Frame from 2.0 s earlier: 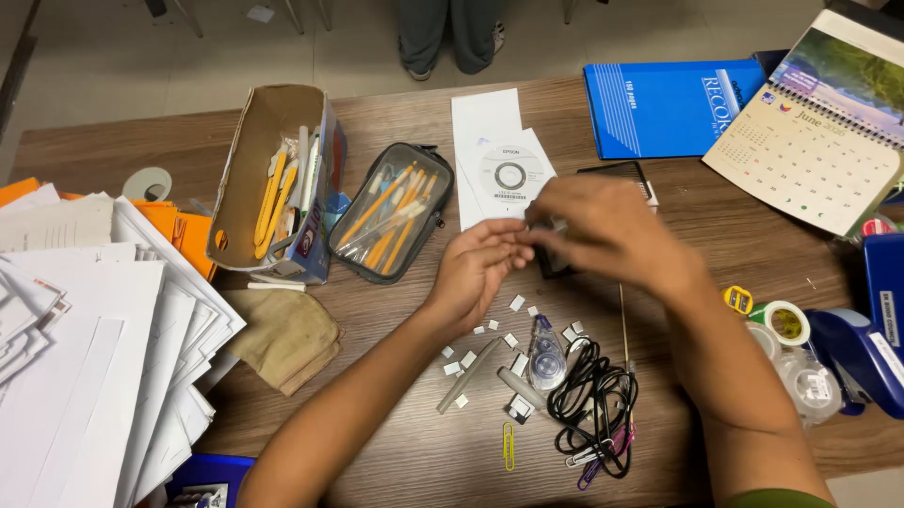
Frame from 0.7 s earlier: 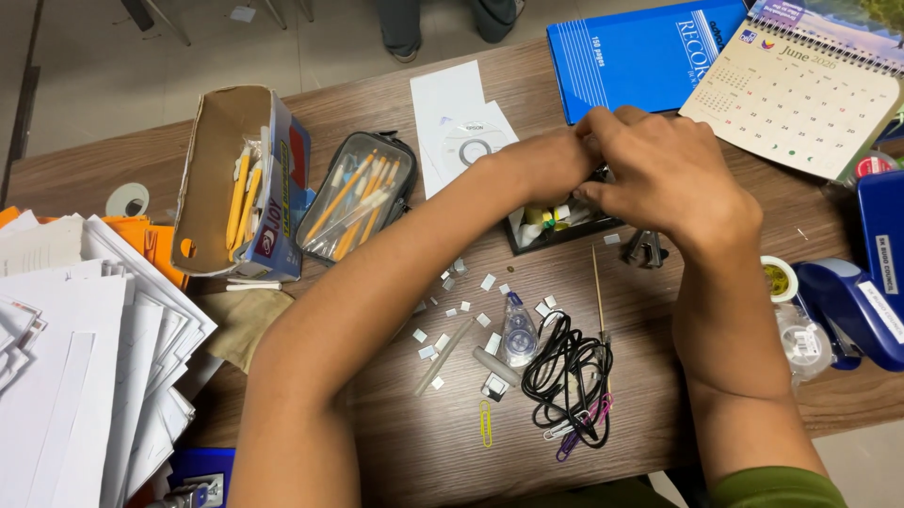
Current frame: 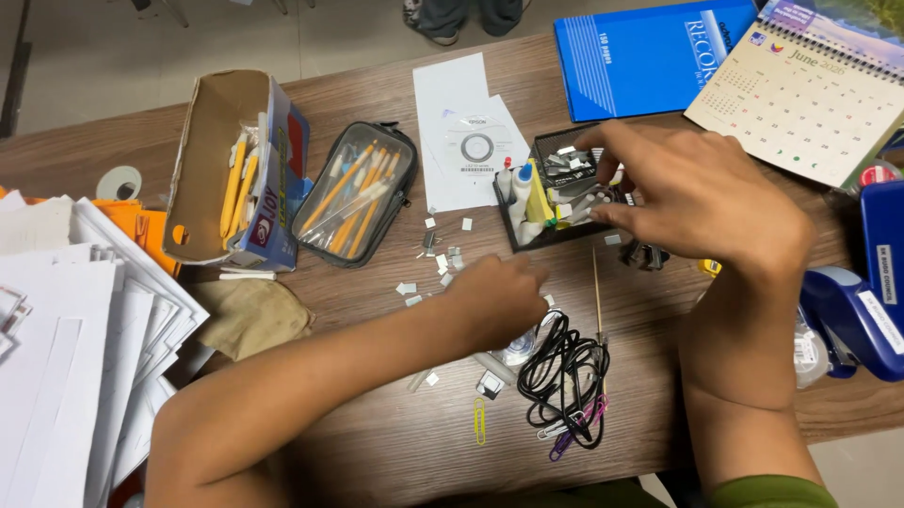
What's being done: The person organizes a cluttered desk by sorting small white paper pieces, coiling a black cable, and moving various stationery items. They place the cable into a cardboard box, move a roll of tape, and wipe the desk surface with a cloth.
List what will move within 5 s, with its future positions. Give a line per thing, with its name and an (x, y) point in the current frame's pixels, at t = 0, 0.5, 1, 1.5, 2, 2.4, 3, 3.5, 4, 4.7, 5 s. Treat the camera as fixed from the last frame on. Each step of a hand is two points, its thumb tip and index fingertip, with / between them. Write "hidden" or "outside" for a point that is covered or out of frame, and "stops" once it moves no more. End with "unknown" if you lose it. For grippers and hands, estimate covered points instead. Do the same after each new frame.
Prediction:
clear and blue correction tape dispenser: (520, 343) (507, 345) (246, 161) (254, 173) (260, 183) (265, 190) stops
clear zippered pencil case: (355, 193) (355, 193) (355, 193) (334, 194) (330, 183) (343, 186) stops
long translucent glue stick: (422, 377) (422, 377) (422, 377) (422, 377) (422, 377) (422, 377) (422, 377) (422, 377) (428, 338) (437, 268) (500, 239)
short translucent glue stick: (496, 368) (496, 368) (496, 368) (496, 368) (496, 368) (496, 368) (496, 368) (496, 368) (496, 368) (490, 350) (547, 227)
pile of small silvery staple strips: (438, 275) (438, 275) (438, 275) (438, 275) (438, 275) (438, 275) (451, 303) (453, 318) (462, 316) stops
left hand: (519, 307)/(513, 308) (503, 315)/(501, 311) (251, 190)/(216, 159) (269, 236)/(240, 220) (261, 212)/(257, 191) (391, 231)/(391, 228) (422, 284)/(428, 274) (424, 357)/(437, 281) (461, 376)/(460, 342) (442, 286)/(443, 270) (506, 250)/(504, 236)
right hand: (590, 219)/(588, 146) (539, 246)/(536, 184) (450, 263)/(443, 224) (352, 248)/(360, 177) (376, 219)/(343, 162) (443, 241)/(400, 202) (470, 269)/(441, 257) (472, 316)/(451, 268) (520, 334)/(488, 290) (495, 361)/(467, 337) (553, 228)/(549, 208)

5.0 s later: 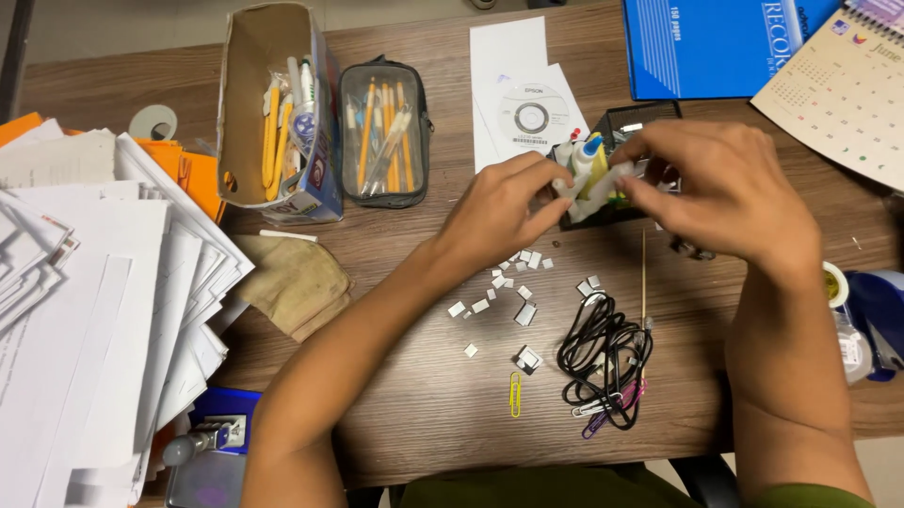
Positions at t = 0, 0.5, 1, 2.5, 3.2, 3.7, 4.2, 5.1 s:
black cable: (605, 357) (605, 357) (605, 357) (581, 272) (505, 209) (492, 111) (451, 157) (496, 179)
left hand: (568, 204)/(567, 189) (586, 193)/(589, 170) (587, 191)/(594, 168) (560, 289)/(561, 266) (448, 203)/(482, 136) (408, 126)/(467, 101) (421, 126)/(409, 128) (503, 219)/(517, 152)
right hand: (624, 182)/(622, 161) (616, 176)/(610, 150) (616, 166)/(616, 151) (619, 229)/(588, 202) (537, 237)/(526, 175) (512, 141)/(536, 81) (489, 229)/(507, 125) (496, 206)/(523, 91)

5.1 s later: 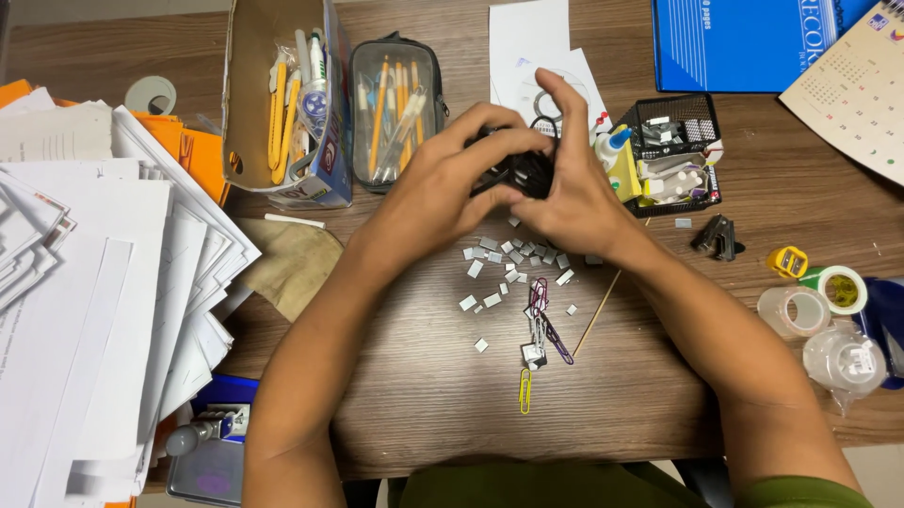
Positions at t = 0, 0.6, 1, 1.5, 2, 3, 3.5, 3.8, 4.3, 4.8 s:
black cable: (517, 167) (253, 115) (269, 131) (281, 126) (281, 126) (281, 126) (281, 126) (281, 126) (290, 101) (277, 119)
black staple remover: (718, 238) (718, 238) (718, 238) hidden hidden (771, 198) (665, 109) (396, 43) (306, 89) hidden
left hand: (522, 209)/(543, 138) (214, 128)/(202, 95) (297, 151)/(230, 149) (294, 105)/(216, 65) (742, 217)/(743, 197) (803, 210)/(834, 175) (686, 128)/(705, 76) (417, 61)/(407, 34) (302, 127)/(285, 111) (265, 142)/(240, 109)
right hand: (514, 195)/(550, 74) (288, 137)/(287, 76) (285, 115)/(263, 91) (422, 143)/(406, 84) (813, 173)/(851, 146) (814, 208)/(790, 158) (692, 117)/(686, 88) (462, 58)/(447, 5) (299, 109)/(287, 71) (303, 131)/(286, 90)

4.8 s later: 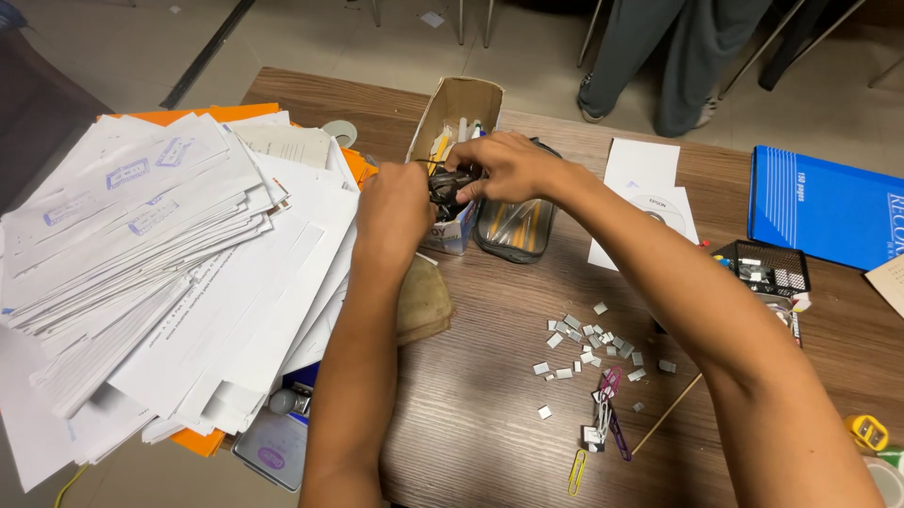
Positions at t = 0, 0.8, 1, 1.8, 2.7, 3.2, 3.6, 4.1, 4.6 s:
black cable: (446, 190) (452, 175) (447, 169) (448, 169) (436, 175) (441, 178) (453, 180) (465, 183) hidden
left hand: (424, 204)/(418, 176) (452, 212)/(430, 167) (457, 213)/(436, 183) (456, 189)/(450, 169) (458, 207)/(454, 182) (456, 195)/(453, 180) (456, 198)/(449, 182) (447, 187)/(451, 163) (493, 200)/(490, 165)
right hand: (459, 203)/(454, 170) (483, 185)/(443, 166) (475, 179)/(445, 151) (466, 187)/(464, 163) (472, 181)/(459, 167) (475, 183)/(461, 161) (471, 186)/(458, 169) (480, 160)/(478, 143) (581, 166)/(580, 148)

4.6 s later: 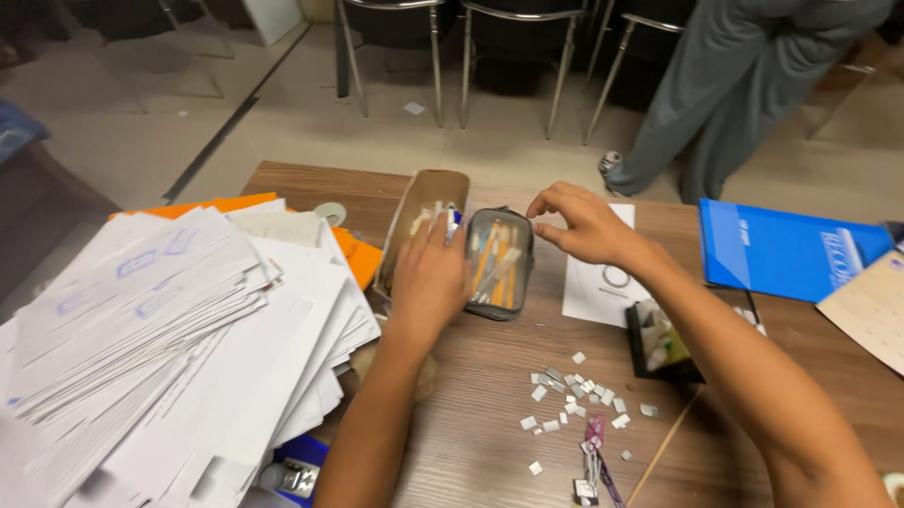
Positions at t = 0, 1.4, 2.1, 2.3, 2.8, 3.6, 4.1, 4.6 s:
clear tape roll: hidden outside (818, 479) (703, 411) (476, 348) hidden hidden hidden
green tape roll: hidden (896, 484) (885, 477) (786, 456) (509, 362) (462, 325) (450, 326) (464, 327)
left hand: (461, 263)/(457, 233) outside/(893, 505) outside/(866, 467) (690, 445)/(742, 392) (462, 359)/(487, 320) (436, 345)/(448, 295) (439, 352)/(440, 321) (461, 356)/(470, 299)
right hand: (536, 231)/(534, 215) outside/(883, 458) outside/(891, 428) (835, 498)/(792, 401) (527, 383)/(512, 335) (468, 343)/(466, 301) (449, 351)/(448, 293) (544, 368)/(539, 315)

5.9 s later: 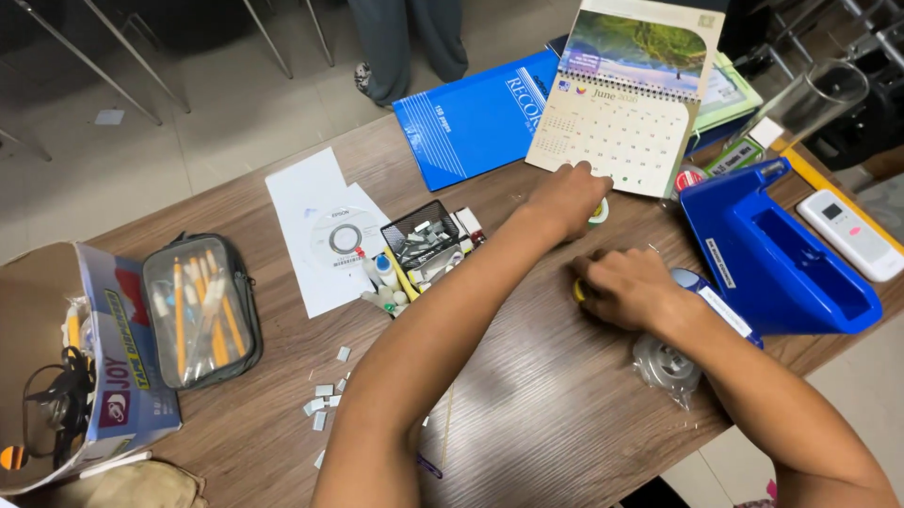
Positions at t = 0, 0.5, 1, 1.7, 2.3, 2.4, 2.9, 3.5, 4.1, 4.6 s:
yellow pencil sharpener: (581, 289) (627, 258) stops
left hand: (578, 221)/(603, 191) (593, 218)/(612, 197) (537, 284)/(535, 283) (431, 245)/(434, 232) (310, 398)/(313, 326) (303, 432)/(312, 339) (330, 419)/(322, 380) (300, 403)/(315, 385) (332, 447)/(313, 369) (324, 414)/(316, 384)
right hand: (586, 299)/(580, 269) (641, 270)/(647, 238) (581, 311)/(575, 286) (453, 221)/(442, 192) (398, 388)/(349, 355) (386, 384)/(329, 361) (374, 384)/(338, 357) (374, 393)/(340, 366) (369, 403)/(321, 361) (359, 399)/(325, 364)

